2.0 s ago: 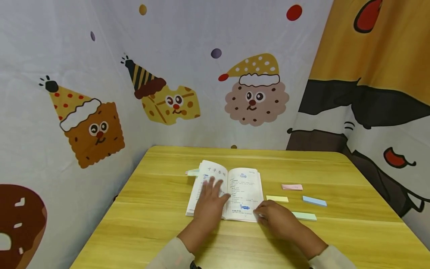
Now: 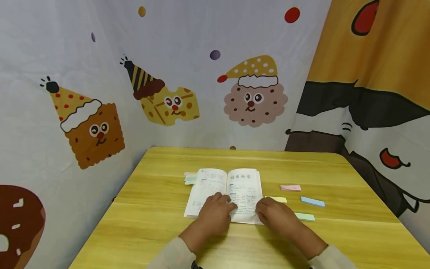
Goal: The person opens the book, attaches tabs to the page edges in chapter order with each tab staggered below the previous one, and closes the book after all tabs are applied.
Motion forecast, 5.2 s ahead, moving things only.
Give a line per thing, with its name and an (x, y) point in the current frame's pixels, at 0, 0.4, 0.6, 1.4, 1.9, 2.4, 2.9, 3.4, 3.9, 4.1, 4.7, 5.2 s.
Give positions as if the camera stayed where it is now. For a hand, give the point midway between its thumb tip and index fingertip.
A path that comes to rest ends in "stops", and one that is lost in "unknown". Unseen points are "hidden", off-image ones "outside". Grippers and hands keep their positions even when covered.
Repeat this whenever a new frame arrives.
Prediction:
left hand: (235, 212) (238, 213) (237, 213) (216, 188) (222, 211) (235, 214) (238, 214) (220, 186) (233, 211) (238, 215) (219, 189) (237, 215)
right hand: (261, 215) (259, 215) (256, 218) (256, 219) (259, 219) (260, 218) (258, 214) (255, 223) (260, 218) (259, 211) (255, 221) (256, 209)

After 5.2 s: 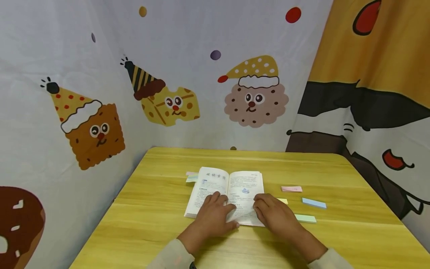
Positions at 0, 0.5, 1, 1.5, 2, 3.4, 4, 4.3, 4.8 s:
left hand: (237, 216) (225, 196) (231, 208) (238, 215) (227, 195) (219, 187) (238, 218) (239, 218) (230, 197)
right hand: (256, 210) (254, 221) (254, 221) (255, 212) (256, 217) (253, 220) (256, 225) (259, 217) (253, 219)

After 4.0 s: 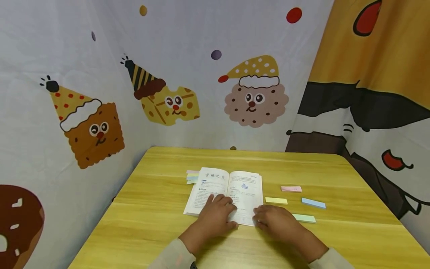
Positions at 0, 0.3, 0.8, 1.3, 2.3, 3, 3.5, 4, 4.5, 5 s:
pink sticky tab: hidden hidden hidden hidden (284, 187) (285, 187) (282, 186) (264, 187) (258, 190) (257, 191)
left hand: (238, 217) (239, 218) (230, 197) (216, 187) (234, 212) stops
right hand: (256, 225) (259, 217) (253, 218) (254, 220) (280, 184) (285, 188) (281, 190) (263, 190) (258, 193) (257, 193)

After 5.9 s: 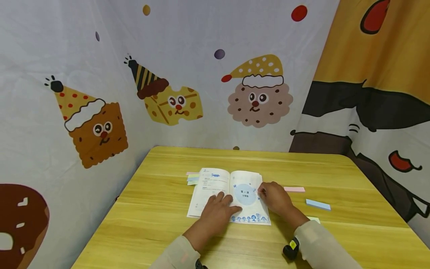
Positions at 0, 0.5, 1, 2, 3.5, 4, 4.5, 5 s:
pink sticky tab: (260, 192) (262, 192) (259, 194) (269, 201) stops
left hand: (237, 213) (237, 213) (237, 213) (213, 188) unknown
right hand: (260, 194) (260, 193) (258, 201) (255, 219) (259, 228) (260, 225) (260, 217) (250, 227)

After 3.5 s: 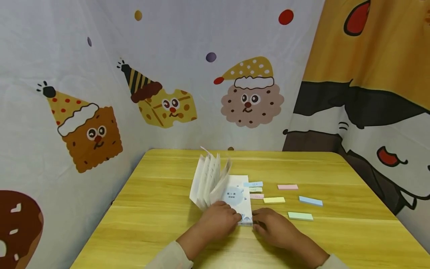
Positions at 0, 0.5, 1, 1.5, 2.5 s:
right hand: (253, 226) (254, 223) (254, 215) (245, 224) (245, 227)

